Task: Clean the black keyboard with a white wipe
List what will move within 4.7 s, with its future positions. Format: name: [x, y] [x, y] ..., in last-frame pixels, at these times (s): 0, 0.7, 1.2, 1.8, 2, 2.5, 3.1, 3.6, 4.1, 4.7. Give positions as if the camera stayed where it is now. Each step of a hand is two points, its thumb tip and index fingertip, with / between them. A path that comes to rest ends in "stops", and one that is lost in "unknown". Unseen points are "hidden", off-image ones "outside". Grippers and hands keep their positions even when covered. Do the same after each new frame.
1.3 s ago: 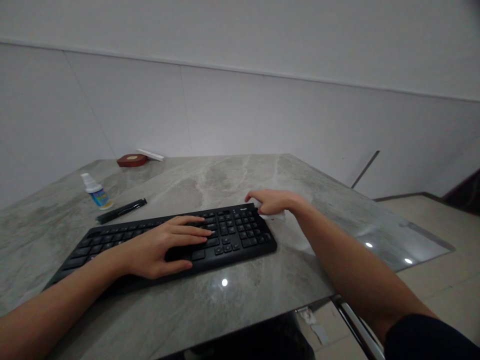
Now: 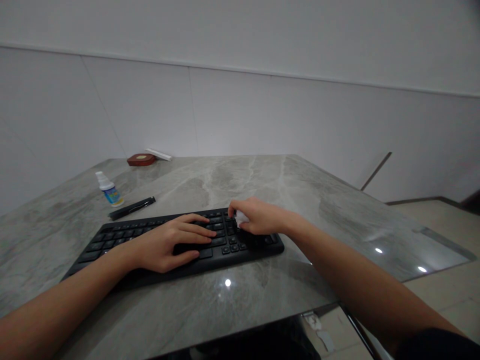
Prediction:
white wipe: [241, 218] [245, 215] [240, 213] [252, 222] [253, 221] [253, 220] [261, 219] [238, 207] [251, 201] [256, 195]
right hand: [243, 225]/[230, 218] [241, 223]/[239, 215] [232, 214]/[230, 206] [250, 232]/[245, 225] [255, 230]/[250, 227] [253, 226]/[248, 226] [262, 230]/[255, 222] [235, 193]/[227, 195] [227, 201]/[235, 200] [245, 167]/[254, 194]

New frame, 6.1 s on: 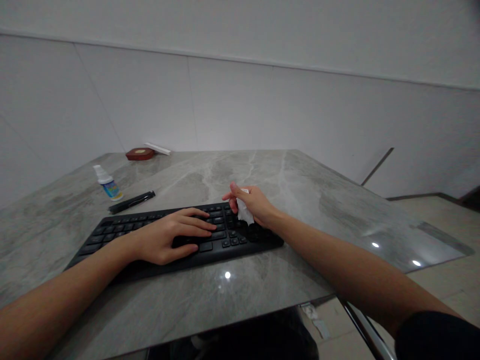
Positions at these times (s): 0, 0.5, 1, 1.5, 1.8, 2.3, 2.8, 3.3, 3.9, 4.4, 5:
white wipe: [244, 208] [241, 217] [244, 221] [248, 224] [256, 210] [257, 225] [255, 225] [254, 226] [261, 225] [263, 220] [265, 220]
right hand: [230, 181]/[225, 201] [228, 188]/[221, 194] [233, 188]/[229, 213] [243, 220]/[236, 224] [252, 214]/[248, 209] [252, 223]/[248, 224] [252, 221]/[246, 225] [250, 222]/[245, 225] [257, 221]/[252, 225] [257, 219]/[253, 221] [260, 217]/[255, 219]

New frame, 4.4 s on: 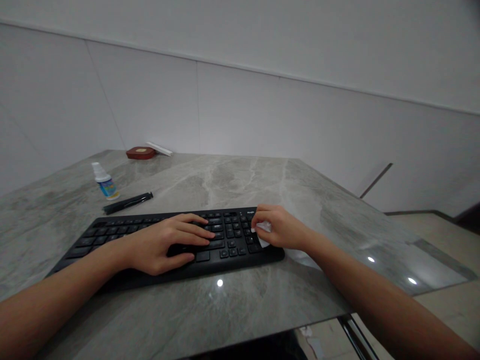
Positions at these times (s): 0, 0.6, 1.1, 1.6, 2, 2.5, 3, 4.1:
white wipe: [263, 231] [265, 231] [262, 231] [269, 234] [269, 233] [271, 234] [273, 231] [273, 231]
right hand: [258, 229]/[253, 231] [260, 227]/[255, 229] [257, 227]/[253, 227] [262, 230]/[260, 233] [262, 230]/[260, 231] [264, 233]/[260, 233] [265, 228]/[263, 230] [268, 227]/[265, 231]

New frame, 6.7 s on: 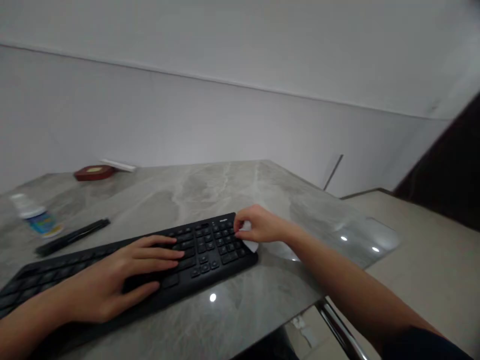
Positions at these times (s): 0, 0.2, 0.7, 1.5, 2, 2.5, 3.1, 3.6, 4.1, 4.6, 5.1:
white wipe: [249, 236] [250, 234] [244, 228] [240, 230] [239, 233] [237, 233] [237, 232] [236, 233] [232, 235] [236, 232] [237, 236]
right hand: [239, 234]/[238, 234] [244, 236]/[237, 235] [240, 231]/[234, 231] [239, 235]/[230, 234] [236, 236]/[228, 236] [234, 237]/[228, 237] [234, 233]/[229, 236] [232, 233]/[228, 238] [229, 235]/[224, 242] [240, 232]/[226, 238] [236, 236]/[226, 243]

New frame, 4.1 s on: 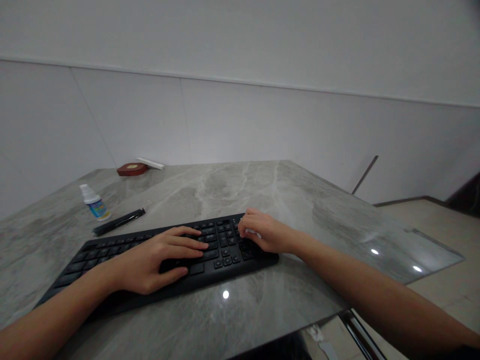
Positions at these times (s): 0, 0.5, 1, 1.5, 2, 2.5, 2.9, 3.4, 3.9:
white wipe: [252, 233] [256, 231] [257, 235] [252, 236] [258, 234] [246, 239] [249, 234] [265, 229] [258, 233]
right hand: [250, 233]/[245, 239] [260, 231]/[247, 235] [257, 235]/[247, 240] [252, 238]/[243, 241] [256, 238]/[247, 240] [243, 239]/[236, 243] [246, 236]/[239, 239] [263, 235]/[255, 237] [255, 236]/[250, 239]

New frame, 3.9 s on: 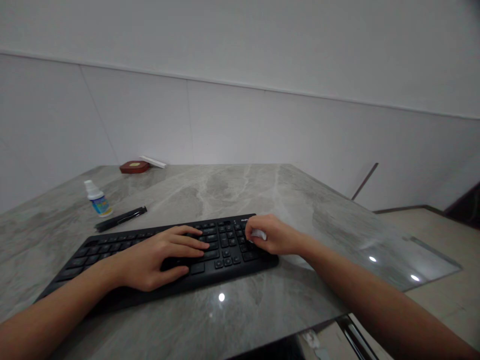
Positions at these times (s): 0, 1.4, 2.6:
white wipe: [259, 235] [224, 241] [240, 237]
left hand: [185, 268]/[209, 257] [188, 265]/[208, 255] [157, 245]/[164, 223]
right hand: [256, 238]/[250, 241] [222, 241]/[214, 245] [236, 240]/[226, 243]

